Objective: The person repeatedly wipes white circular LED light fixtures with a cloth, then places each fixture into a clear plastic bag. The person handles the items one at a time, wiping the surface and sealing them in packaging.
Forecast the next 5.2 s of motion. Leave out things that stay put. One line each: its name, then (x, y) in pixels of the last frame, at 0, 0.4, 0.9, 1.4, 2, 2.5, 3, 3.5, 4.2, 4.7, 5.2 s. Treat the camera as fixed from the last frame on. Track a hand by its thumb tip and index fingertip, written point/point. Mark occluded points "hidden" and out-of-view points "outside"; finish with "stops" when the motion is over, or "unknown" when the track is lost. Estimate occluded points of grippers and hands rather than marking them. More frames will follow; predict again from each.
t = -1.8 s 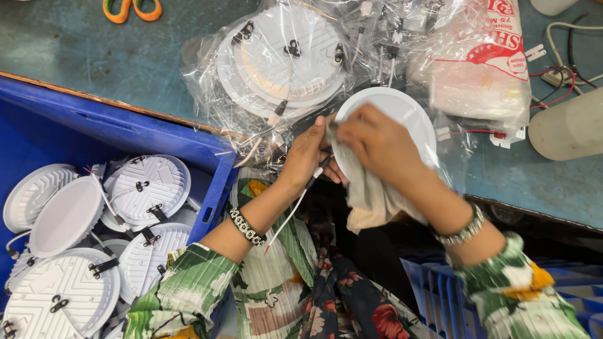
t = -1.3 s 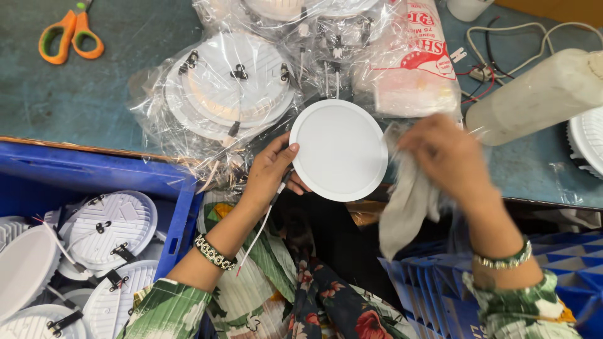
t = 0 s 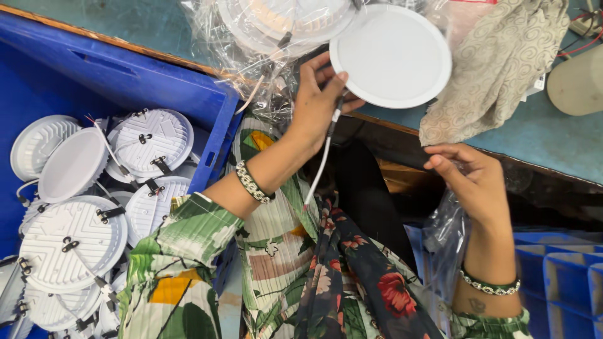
white round LED light fixture: (390, 57) (401, 60) (397, 56) (397, 56) (397, 56) (397, 56) (397, 56) (397, 56) (397, 56) (397, 56) (408, 57)
clear plastic bag: (445, 235) (437, 214) (455, 190) (408, 192) (420, 163) (386, 173) (369, 183) (373, 192) (368, 226) (380, 237) (337, 203)
left hand: (345, 74)/(333, 57) (360, 95)/(335, 47) (389, 199)/(381, 159) (348, 158)/(350, 154) (341, 164)/(339, 159) (372, 205)/(369, 197) (370, 224)/(363, 195) (361, 208)/(354, 179) (354, 245)/(352, 244) (359, 247)/(367, 252) (318, 170)/(316, 168)
right hand: (434, 159)/(430, 150) (476, 141)/(459, 138) (498, 139)/(471, 141) (362, 195)/(368, 198) (349, 208)/(349, 197) (336, 191)/(329, 162) (312, 188)/(314, 168) (314, 199)/(314, 178) (368, 127)/(336, 120) (423, 109)/(381, 112) (438, 85)/(394, 95)

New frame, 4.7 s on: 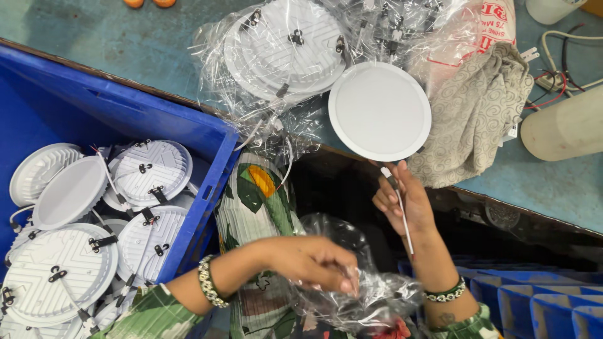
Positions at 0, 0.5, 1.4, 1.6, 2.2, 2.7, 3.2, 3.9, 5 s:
white round LED light fixture: (380, 111) (390, 112) (382, 195) (332, 222) (329, 222) (326, 217) (366, 199) (380, 192) (335, 221)
clear plastic bag: (351, 278) (317, 238) (315, 219) (318, 216) (327, 220) (339, 222) (368, 216) (387, 214) (353, 231)
left hand: (344, 288)/(352, 293) (309, 209)/(307, 207) (304, 175)/(312, 185) (301, 181)/(308, 189) (323, 193)/(325, 190) (407, 290)/(408, 279) (357, 260)/(335, 229) (357, 244)/(357, 239) (366, 273)/(374, 267)
right hand: (403, 158)/(367, 158) (416, 138)/(379, 143) (390, 233)/(387, 226) (363, 244)/(366, 224) (332, 244)/(340, 226) (356, 254)/(347, 233) (371, 222)/(359, 233) (389, 209)/(377, 211) (356, 241)/(349, 242)

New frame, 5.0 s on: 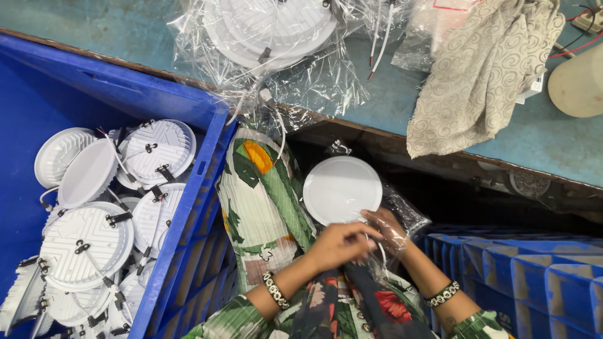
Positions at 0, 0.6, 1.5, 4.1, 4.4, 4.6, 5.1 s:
white round LED light fixture: (342, 192) (333, 199) (281, 183) hidden hidden hidden hidden
clear plastic bag: (360, 202) (350, 204) (302, 195) hidden hidden hidden hidden
white round LED light fixture: (88, 173) (88, 173) (88, 173) (88, 173) (88, 173) (88, 173) (75, 185)
left hand: (370, 244)/(378, 238) (330, 257)/(327, 236) (299, 229)/(298, 209) (349, 195)/(349, 180) (296, 278)/(304, 242) (112, 226)/(116, 208) (92, 192)/(78, 179)
right hand: (365, 212)/(358, 214) (356, 235)/(346, 218) (488, 211)/(521, 158) (468, 24)/(465, 37) (354, 88)/(358, 105) (375, 88)/(378, 116) (380, 79)/(374, 107)

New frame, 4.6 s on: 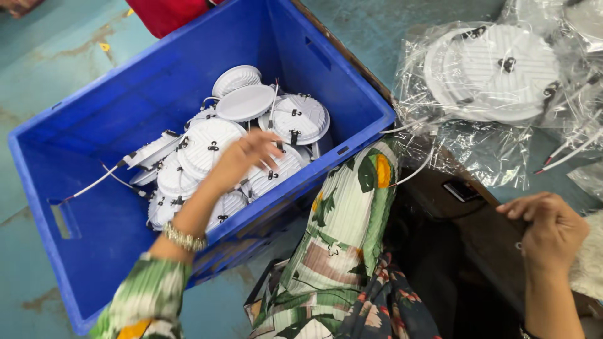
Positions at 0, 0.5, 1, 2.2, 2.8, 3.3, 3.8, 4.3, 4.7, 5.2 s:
beige patterned cloth: (589, 254) (589, 254) (589, 254) (589, 254) (589, 254) outside outside (456, 233) (464, 266) (466, 257)
white round LED light fixture: (245, 103) (242, 104) (246, 74) (501, 243) (488, 230) (530, 235) (536, 237) (527, 233) (532, 228) (531, 231)
left hand: (271, 149)/(280, 140) (247, 116)/(247, 102) (235, 98)/(224, 86) (441, 221)/(449, 167) (455, 213)/(458, 211) (490, 230)/(496, 204) (480, 253)/(498, 224) (456, 247)/(480, 216) (473, 248)/(495, 205) (464, 251)/(486, 214)
right hand: (547, 199)/(525, 223) (563, 195)/(530, 213) outside/(569, 223) (544, 307)/(528, 269) outside outside outside (464, 239)/(484, 207) (494, 208)/(508, 175) (484, 230)/(485, 208)

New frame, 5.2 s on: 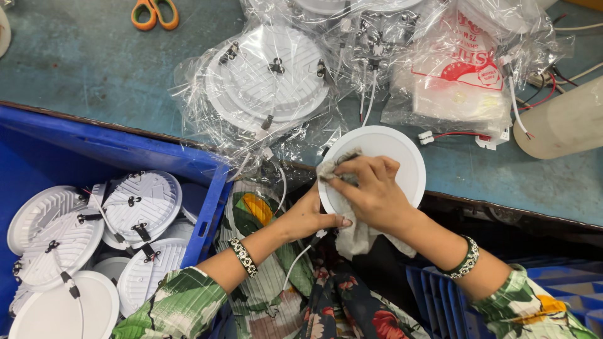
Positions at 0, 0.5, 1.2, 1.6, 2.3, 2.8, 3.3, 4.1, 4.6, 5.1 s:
beige patterned cloth: (356, 217) (369, 213) (395, 199) (401, 244) (422, 246) (406, 234) (382, 244) (359, 221) (400, 172) (397, 170)
white round LED light fixture: (372, 176) (373, 180) (376, 179) (374, 176) (370, 172) (371, 167) (374, 167) (374, 161) (378, 168) (379, 174)
left hand: (347, 225)/(343, 179) (339, 215)/(337, 174) (349, 212)/(340, 174) (348, 204)/(341, 177) (346, 200)/(340, 176) (346, 198)/(340, 172) (348, 198)/(340, 173) (304, 159)/(343, 163) (343, 191)/(343, 172) (347, 201)/(342, 173)
right hand: (346, 201)/(334, 186) (350, 171)/(337, 161) (400, 151)/(389, 144) (427, 216)/(419, 206) (455, 227)/(458, 209) (431, 212)/(419, 194) (397, 236)/(385, 222) (365, 197)/(342, 180) (401, 124)/(390, 104) (395, 116)/(389, 104)

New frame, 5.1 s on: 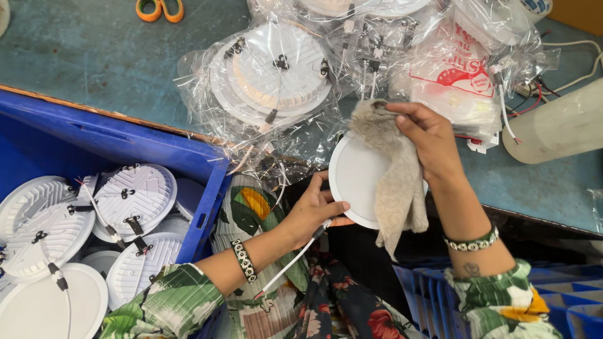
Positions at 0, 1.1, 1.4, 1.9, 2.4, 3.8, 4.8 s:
beige patterned cloth: (396, 174) (388, 172) (397, 205) (391, 196) (386, 207) (371, 263) (388, 250)
left hand: (346, 204)/(340, 176) (347, 202)/(341, 176) (346, 204)/(341, 175) (344, 202)/(340, 174) (343, 202)/(337, 175) (346, 199)/(334, 172) (332, 177)/(336, 163)
right hand: (395, 121)/(389, 109) (401, 169)/(392, 163) (378, 172)/(373, 159) (350, 140)/(350, 136) (342, 154)/(341, 151) (366, 257)/(367, 248) (383, 223)/(369, 216)

